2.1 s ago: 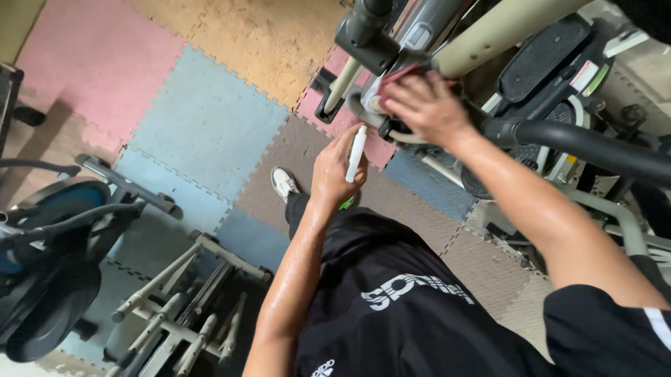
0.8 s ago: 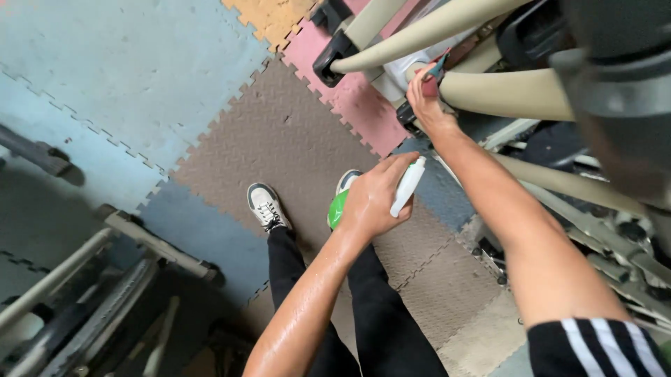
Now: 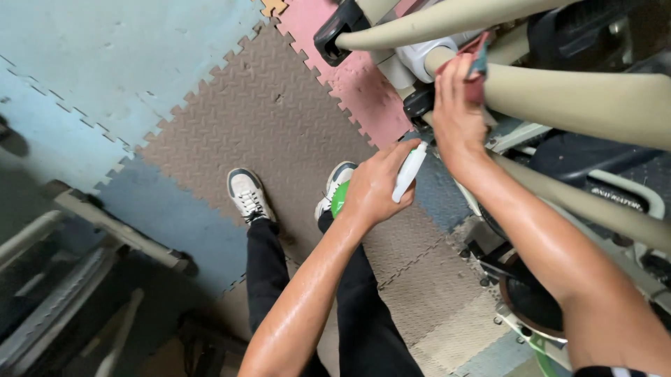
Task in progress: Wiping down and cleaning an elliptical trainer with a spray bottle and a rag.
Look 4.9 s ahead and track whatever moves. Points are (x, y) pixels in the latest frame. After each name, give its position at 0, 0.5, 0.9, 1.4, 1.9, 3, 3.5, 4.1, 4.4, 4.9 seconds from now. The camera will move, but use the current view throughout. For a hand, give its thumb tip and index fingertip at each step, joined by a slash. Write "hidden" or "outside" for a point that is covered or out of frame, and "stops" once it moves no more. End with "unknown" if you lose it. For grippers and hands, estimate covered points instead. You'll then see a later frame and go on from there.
green spray bottle with white trigger head: (399, 179) (391, 168) (382, 164) (348, 145) (348, 119) (362, 108) (364, 110) (363, 134) (380, 172) (461, 341)
reddish patchwork rag: (474, 71) (443, 46) (430, 56) (415, 55) hidden (411, 73) (428, 76) (397, 81) (407, 109) (526, 189)
left hand: (410, 181)/(418, 141) (399, 171)/(401, 134) (390, 168)/(393, 130) (355, 145)/(355, 118) (353, 120)/(356, 92) (367, 112)/(370, 86) (367, 118)/(371, 87) (371, 136)/(374, 103) (388, 180)/(394, 135) (479, 347)/(522, 291)
right hand: (449, 102)/(448, 65) (416, 66)/(415, 37) (416, 85)/(407, 56) (400, 66)/(399, 45) (378, 50)/(378, 46) (402, 80)/(419, 69) (414, 69)/(430, 74) (408, 67)/(404, 65) (430, 106)/(411, 97) (549, 208)/(538, 182)

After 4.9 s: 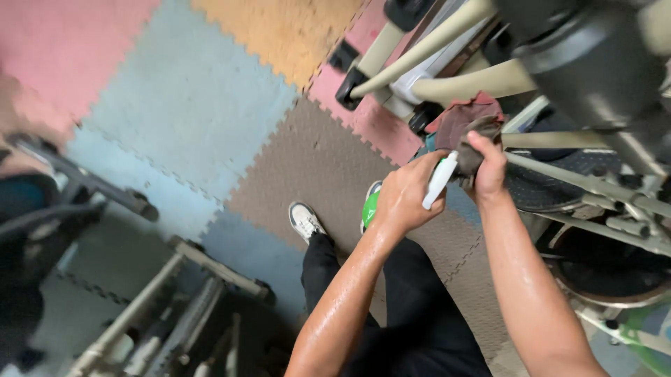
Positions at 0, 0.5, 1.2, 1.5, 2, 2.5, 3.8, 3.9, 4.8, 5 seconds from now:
green spray bottle with white trigger head: (433, 185) (514, 205) outside outside outside outside hidden hidden hidden hidden
reddish patchwork rag: (464, 131) (611, 142) outside outside outside outside hidden hidden hidden hidden
left hand: (442, 187)/(446, 152) (527, 203)/(553, 166) unknown
right hand: (478, 135)/(470, 126) (630, 142)/(625, 117) outside outside outside outside unknown

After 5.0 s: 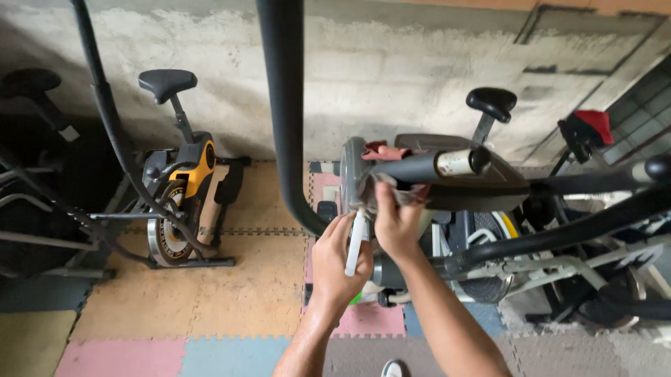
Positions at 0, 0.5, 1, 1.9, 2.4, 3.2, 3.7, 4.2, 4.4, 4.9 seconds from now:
green spray bottle with white trigger head: (354, 248) (385, 256) (437, 265) (407, 271) (426, 260) (486, 256) (501, 254) (527, 245) (540, 244) (548, 244)
reddish patchwork rag: (390, 178) (435, 233) (433, 226) (420, 199) (514, 215) (493, 224) (452, 192) (495, 195) (486, 195) (501, 203)
left hand: (358, 243)/(355, 212) (390, 250)/(388, 223) (442, 264)/(438, 234) (410, 264)/(402, 236) (428, 260)/(432, 223) (490, 261)/(487, 224) (508, 256)/(500, 223) (532, 247)/(529, 215) (543, 242)/(544, 211) (553, 241)/(549, 209)
right hand: (385, 180)/(399, 153) (414, 231)/(426, 216) (417, 238)/(434, 215) (396, 221)/(389, 198) (496, 237)/(509, 209) (495, 228)/(493, 207) (441, 200)/(446, 187) (482, 195)/(490, 181) (479, 196)/(484, 179) (490, 206)/(493, 190)

